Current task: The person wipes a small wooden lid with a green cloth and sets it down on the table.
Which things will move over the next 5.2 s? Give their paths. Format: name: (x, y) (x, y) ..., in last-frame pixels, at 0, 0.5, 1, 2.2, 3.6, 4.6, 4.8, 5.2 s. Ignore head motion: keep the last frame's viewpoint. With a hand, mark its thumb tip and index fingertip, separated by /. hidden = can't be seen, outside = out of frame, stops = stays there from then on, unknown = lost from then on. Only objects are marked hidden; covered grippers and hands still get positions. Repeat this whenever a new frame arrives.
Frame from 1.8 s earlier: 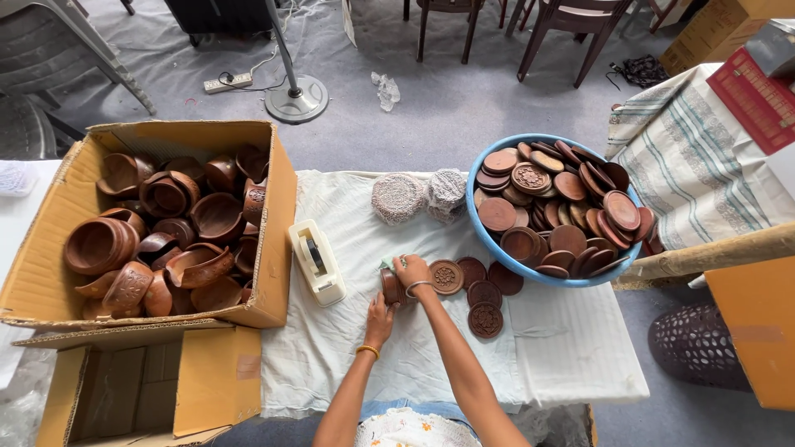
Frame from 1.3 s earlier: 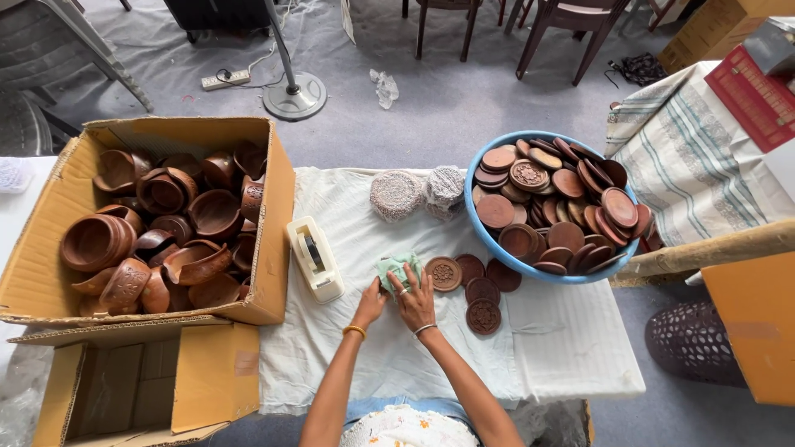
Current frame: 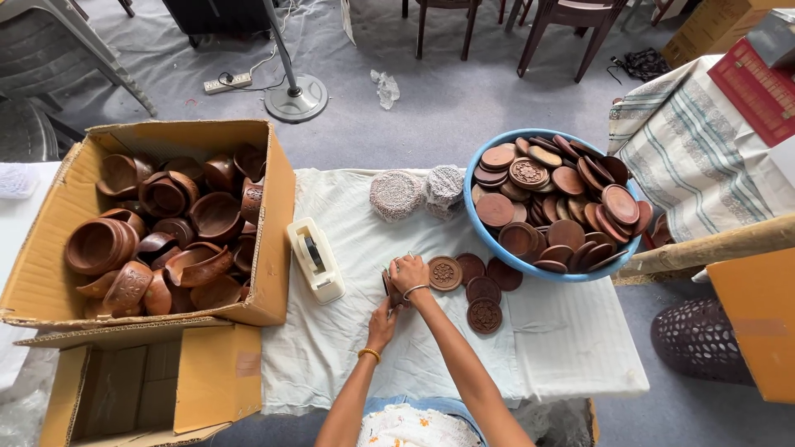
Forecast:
left hand: (400, 302)/(396, 294) (387, 296)/(387, 290) (393, 302)/(393, 302) (393, 279)/(394, 280) (398, 295)/(392, 289) (394, 296)/(387, 292) (394, 287)/(389, 283) (400, 297)/(399, 287)
right hand: (392, 263)/(397, 265) (379, 284)/(372, 265) (377, 279)/(381, 275) (399, 287)/(402, 263) (404, 255)/(406, 258) (399, 261)/(404, 266) (396, 275)/(396, 263) (398, 260)/(399, 247)

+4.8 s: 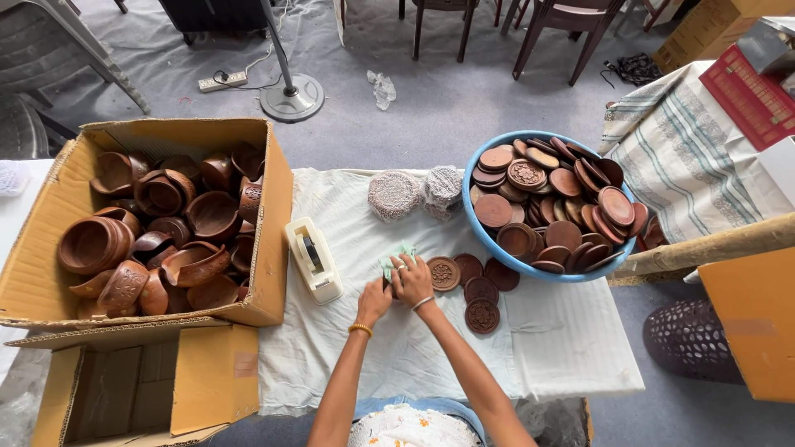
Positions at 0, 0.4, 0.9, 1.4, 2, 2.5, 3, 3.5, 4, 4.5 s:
left hand: (392, 284)/(386, 281) (397, 295)/(396, 284) (389, 288)/(387, 285) (393, 284)/(389, 281) (397, 294)/(402, 292) (408, 299)/(406, 292) (402, 300)/(399, 292) (407, 306)/(401, 292) (401, 300)/(395, 294) (373, 286)/(365, 271)
right hand: (393, 272)/(393, 260) (394, 257)/(396, 245) (390, 276)/(384, 255) (389, 253)/(391, 246) (418, 266)/(417, 256) (397, 267)/(385, 257) (405, 269)/(397, 255) (407, 277)/(404, 255) (395, 273)/(382, 264) (393, 282)/(402, 268)

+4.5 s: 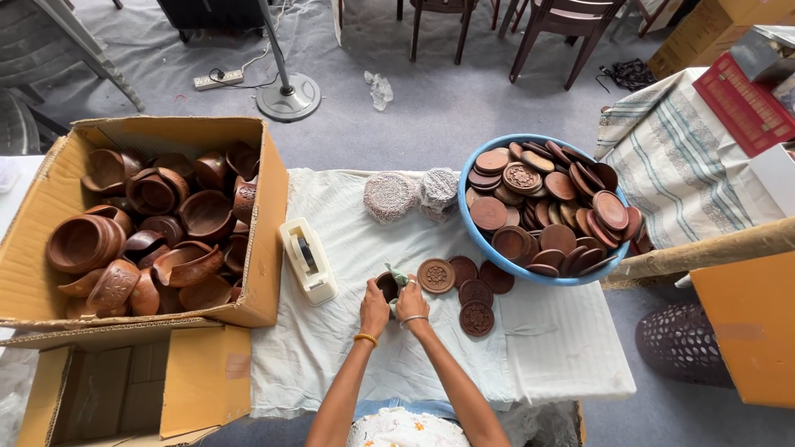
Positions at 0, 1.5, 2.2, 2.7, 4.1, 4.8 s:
green cloth: (397, 279) (385, 275) (394, 274) (408, 278) (426, 287) (419, 275)
left hand: (381, 292)/(373, 276) (386, 286)/(374, 276) (388, 290)/(381, 274) (383, 282)/(385, 272) (396, 301)/(390, 293) (395, 289)/(395, 283)
right hand: (400, 288)/(410, 273) (394, 283)/(385, 268) (411, 279)/(401, 262) (405, 288)/(417, 268) (439, 292)/(431, 277) (419, 284)/(428, 273)

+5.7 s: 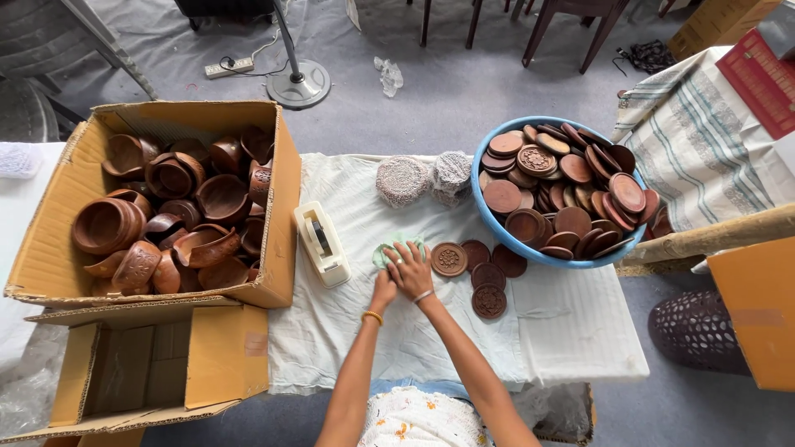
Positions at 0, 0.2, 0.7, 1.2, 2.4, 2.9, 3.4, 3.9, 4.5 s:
green cloth: (394, 253) (406, 256) (401, 243) (404, 250) (394, 241) (415, 250) (389, 247) (397, 247) (406, 248)
right hand: (390, 264)/(387, 251) (397, 285)/(390, 263) (394, 247)/(400, 252) (397, 265)/(393, 246) (398, 246)/(402, 248) (403, 278)/(398, 256) (395, 248)/(392, 241) (394, 258)/(393, 240) (402, 265)/(394, 246)

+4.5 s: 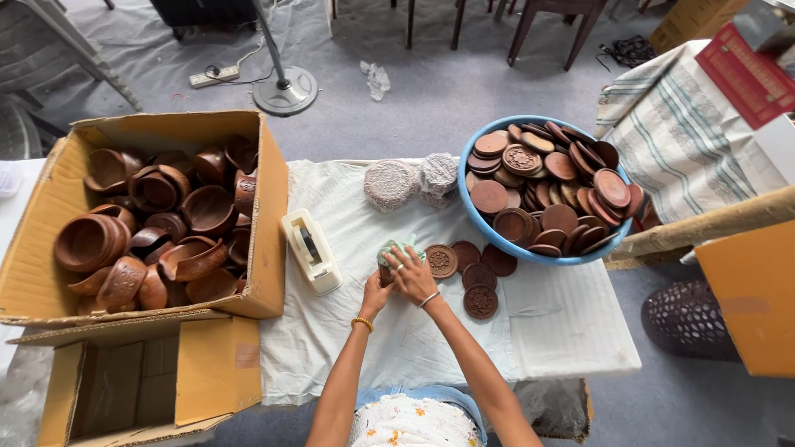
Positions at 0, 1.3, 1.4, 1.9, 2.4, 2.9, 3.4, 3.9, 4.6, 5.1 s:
left hand: (400, 281)/(397, 272) (400, 295)/(389, 277) (404, 295)/(391, 280) (392, 291)/(388, 278) (406, 296)/(398, 290) (395, 288)/(389, 280) (402, 283)/(390, 283) (393, 293)/(388, 287) stops
right hand: (394, 270)/(385, 251) (389, 261)/(387, 247) (390, 254)/(392, 254) (393, 291)/(384, 271) (384, 258)/(392, 259) (392, 288)/(388, 266) (396, 254)/(396, 251) (384, 270)/(388, 260) (383, 267)/(393, 267) (386, 276)/(385, 258)

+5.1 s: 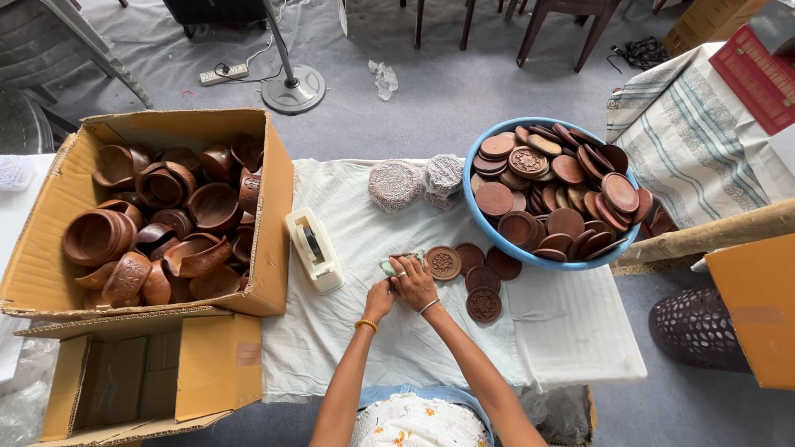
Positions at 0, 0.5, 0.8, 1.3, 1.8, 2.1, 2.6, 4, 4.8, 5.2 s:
small round dark wooden lid: (397, 272) (396, 271) (397, 270) (399, 269) (398, 272) (402, 264) (402, 289) (393, 285) stops
left hand: (399, 290)/(395, 285) (397, 283)/(393, 281) (397, 284)/(393, 280) (397, 278)/(392, 277) (403, 282)/(397, 280) (399, 286)/(394, 284) (409, 300)/(401, 293) (392, 266)/(381, 254) stops
right hand: (391, 275)/(391, 256) (386, 260)/(390, 258) (389, 261)/(390, 251) (393, 267)/(390, 250) (390, 255)/(398, 262) (393, 272)/(392, 256) (406, 266)/(404, 266) (410, 284)/(415, 272) (400, 267)/(401, 256) (404, 280)/(403, 266)

